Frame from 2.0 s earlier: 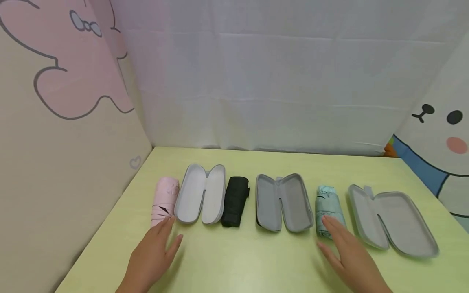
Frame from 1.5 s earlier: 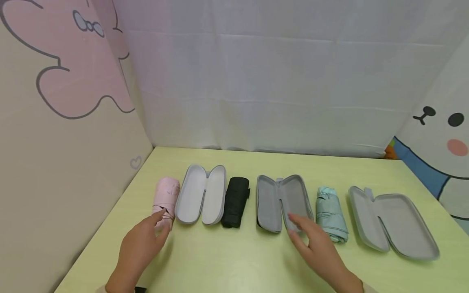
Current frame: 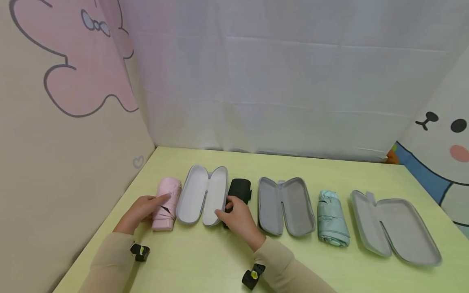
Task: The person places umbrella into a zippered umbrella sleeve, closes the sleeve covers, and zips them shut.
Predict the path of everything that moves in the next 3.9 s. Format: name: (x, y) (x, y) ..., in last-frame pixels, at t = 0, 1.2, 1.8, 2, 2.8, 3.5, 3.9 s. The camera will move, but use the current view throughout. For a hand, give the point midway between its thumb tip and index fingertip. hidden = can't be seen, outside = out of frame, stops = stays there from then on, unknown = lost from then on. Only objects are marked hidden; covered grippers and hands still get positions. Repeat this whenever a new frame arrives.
pink folded umbrella: (167, 204) (165, 202) (164, 196) (167, 192) (187, 189) (192, 193) (190, 194)
left hand: (165, 201) (164, 201) (163, 192) (165, 187) (184, 184) (189, 189) (187, 191)

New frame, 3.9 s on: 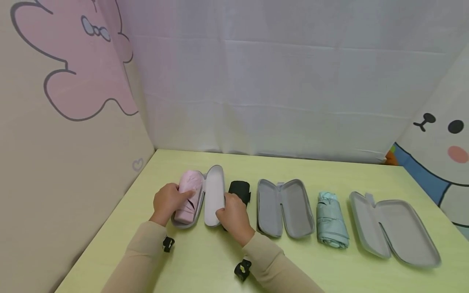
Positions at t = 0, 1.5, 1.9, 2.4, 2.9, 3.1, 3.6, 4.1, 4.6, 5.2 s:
pink zippered umbrella case: (204, 197) (203, 196) (201, 195) (196, 195) stops
left hand: (186, 194) (182, 194) (182, 195) (177, 191) (178, 189) (179, 189) (184, 193) stops
right hand: (222, 206) (216, 199) (207, 196) (199, 200) (191, 204) (189, 205) (188, 209) (200, 200) (198, 203) (211, 193)

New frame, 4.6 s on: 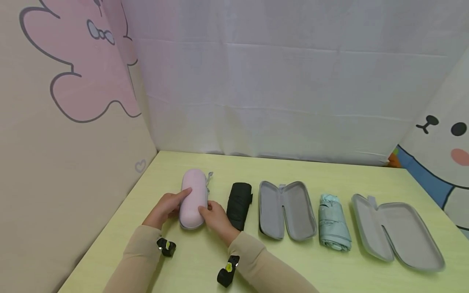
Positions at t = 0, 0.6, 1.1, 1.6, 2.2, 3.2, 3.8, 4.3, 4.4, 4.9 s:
pink zippered umbrella case: (193, 199) (195, 197) (203, 193) (208, 195) (211, 194) (209, 192) (207, 190) stops
left hand: (187, 196) (187, 194) (194, 185) (201, 188) (208, 185) (205, 183) (202, 181) stops
right hand: (200, 205) (212, 194) (219, 180) (220, 182) (225, 181) (223, 188) (222, 187) (222, 192) stops

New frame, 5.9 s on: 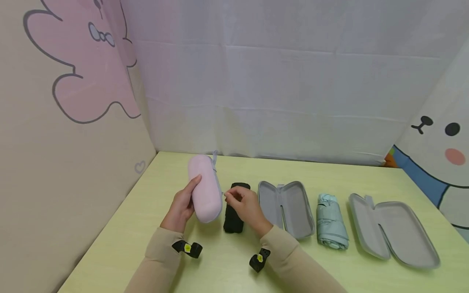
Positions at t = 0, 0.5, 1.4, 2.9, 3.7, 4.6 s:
pink zippered umbrella case: (205, 189) (204, 188) (208, 189) (199, 186) (199, 185) (198, 180)
left hand: (200, 179) (198, 179) (205, 184) (193, 178) stops

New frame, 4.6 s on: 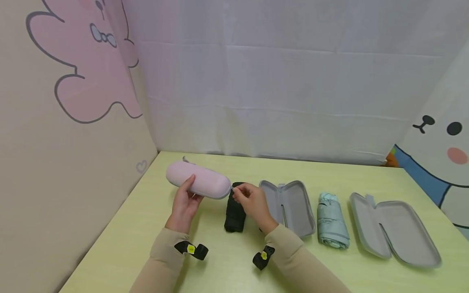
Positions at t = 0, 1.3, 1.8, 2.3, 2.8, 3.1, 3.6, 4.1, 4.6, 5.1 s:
pink zippered umbrella case: (199, 180) (197, 180) (198, 180) (198, 181) (200, 181) (203, 178) (212, 181) (213, 179) (222, 179) (222, 178)
left hand: (191, 176) (190, 176) (194, 176) (194, 176) (197, 176) (188, 178) (189, 182) (191, 180) (203, 188) (201, 185)
right hand: (232, 192) (229, 194) (233, 190) (230, 192) (229, 192) (237, 185) (245, 180) (243, 182) (251, 175) (246, 177)

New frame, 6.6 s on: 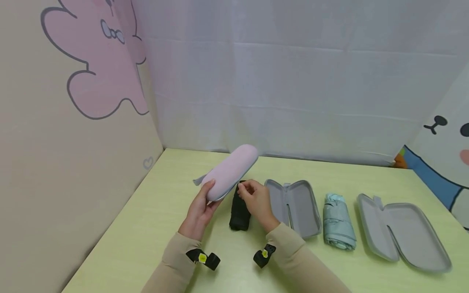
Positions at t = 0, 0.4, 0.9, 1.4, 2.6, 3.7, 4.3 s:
pink zippered umbrella case: (229, 173) (228, 170) (228, 174) (222, 181) (211, 179) (204, 179) (201, 179)
left hand: (212, 181) (212, 180) (222, 187) (219, 184) (206, 180) (201, 179) (201, 179)
right hand: (237, 186) (233, 191) (240, 187) (237, 189) (234, 195) stops

